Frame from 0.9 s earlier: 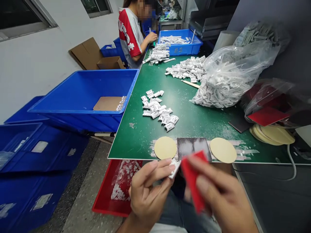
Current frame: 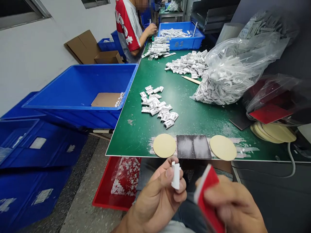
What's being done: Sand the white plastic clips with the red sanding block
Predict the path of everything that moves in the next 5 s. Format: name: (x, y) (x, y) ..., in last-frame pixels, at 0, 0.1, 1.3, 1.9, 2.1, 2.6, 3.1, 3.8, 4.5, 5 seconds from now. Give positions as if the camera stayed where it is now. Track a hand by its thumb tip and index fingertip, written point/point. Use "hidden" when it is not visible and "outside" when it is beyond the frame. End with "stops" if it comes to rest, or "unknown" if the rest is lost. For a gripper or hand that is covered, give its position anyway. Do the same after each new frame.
red sanding block: (209, 199) (203, 215) (208, 187) (213, 197) (202, 158) (184, 229) (190, 194) (196, 163) (196, 182) (207, 156)
white plastic clip: (176, 175) (178, 179) (181, 184) (184, 189) (186, 189) (180, 178) (182, 179) (186, 186) (176, 174) (180, 184)
left hand: (174, 169)/(176, 162) (175, 170)/(179, 167) (181, 182)/(179, 178) (184, 191)/(176, 186) (186, 191)/(178, 186) (171, 185)/(175, 198) (181, 178)/(164, 177) (184, 191)/(166, 181) (175, 181)/(171, 200) (181, 187)/(171, 218)
right hand: (216, 193)/(200, 190) (210, 212)/(194, 210) (198, 171)/(187, 160) (193, 163)/(185, 159) (192, 161)/(185, 155) outside (200, 223)/(183, 207) (189, 163)/(186, 156) (204, 186)/(194, 181) (195, 175)/(194, 163)

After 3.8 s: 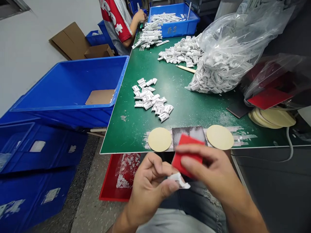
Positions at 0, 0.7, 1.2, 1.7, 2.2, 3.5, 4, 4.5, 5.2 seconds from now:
red sanding block: (189, 156) (187, 177) (200, 148) (202, 152) (187, 206) (199, 179) (204, 162) (204, 208) (222, 190)
white plastic clip: (179, 181) (169, 169) (173, 179) (172, 181) (172, 183) (174, 183) (173, 189) (170, 178) (180, 145)
left hand: (177, 186)/(159, 177) (169, 176)/(163, 196) (173, 182)/(163, 215) unknown
right hand: (182, 157)/(178, 150) (196, 181)/(186, 176) (187, 169)/(186, 156) (193, 152)/(192, 142) (196, 180)/(171, 158) (187, 159)/(184, 152) (199, 159)/(193, 150) outside (232, 208)/(218, 190)

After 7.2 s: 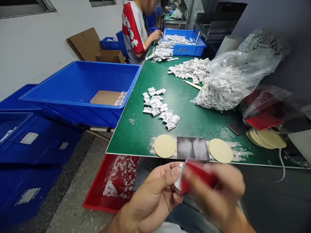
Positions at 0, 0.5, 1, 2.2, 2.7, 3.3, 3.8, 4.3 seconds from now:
red sanding block: (207, 180) (197, 181) (206, 174) (210, 194) (204, 160) (204, 172) (209, 168) (214, 156)
white plastic clip: (179, 177) (181, 173) (182, 185) (182, 187) (189, 195) (191, 189) (179, 185) (179, 187)
left hand: (181, 171)/(183, 170) (182, 182)/(167, 164) (187, 190)/(166, 185) (183, 188)/(177, 181) (188, 197)/(184, 190) (189, 195)/(188, 192) (174, 200)/(183, 198) (168, 209)/(181, 202)

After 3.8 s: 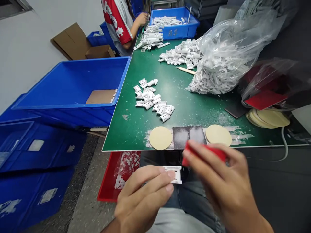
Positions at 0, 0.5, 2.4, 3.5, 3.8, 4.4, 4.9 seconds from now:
red sanding block: (203, 155) (210, 142) hidden (216, 176) (229, 163) (232, 168) (223, 165)
white plastic clip: (173, 175) (172, 177) (184, 175) (188, 174) (189, 160) hidden hidden
left hand: (168, 190)/(175, 188) (161, 199)/(171, 192) (182, 179)/(173, 175) (191, 175)/(180, 165) (184, 164)/(187, 152) (206, 26)/(206, 28) (175, 110)/(172, 107)
right hand: (209, 176)/(188, 161) (207, 163)/(191, 149) unknown

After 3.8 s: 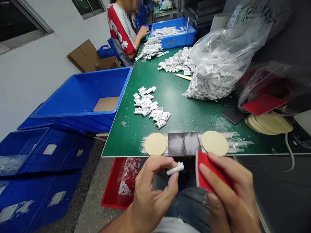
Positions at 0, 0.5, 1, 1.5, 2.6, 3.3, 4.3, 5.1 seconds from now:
red sanding block: (211, 173) (216, 179) (214, 174) (205, 171) (182, 171) (174, 180) (174, 204) (196, 165)
white plastic clip: hidden hidden (167, 117) (150, 107) (162, 174) (164, 166) (159, 177) (163, 183)
left hand: (173, 172)/(172, 161) (188, 43)/(191, 43) (170, 118)/(167, 114) (150, 104)/(153, 101) (161, 167)/(168, 168) (162, 170)/(143, 154) (156, 167)/(156, 170) (159, 182)/(154, 180)
right hand: (211, 182)/(207, 163) (216, 191)/(212, 169) (227, 172)/(205, 159) (217, 169)/(196, 158) (188, 174)/(174, 165) (179, 180)/(164, 167) (158, 184)/(154, 168) (190, 176)/(175, 164)

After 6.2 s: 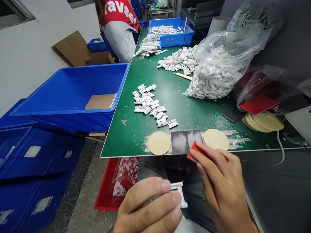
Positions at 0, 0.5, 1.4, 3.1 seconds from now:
red sanding block: (199, 154) (191, 174) (196, 161) (200, 186)
white plastic clip: (174, 188) (173, 190) (166, 180) (178, 189)
right hand: (203, 168)/(190, 156) (196, 183)/(182, 170) (199, 174)/(187, 158) (204, 188)/(196, 180)

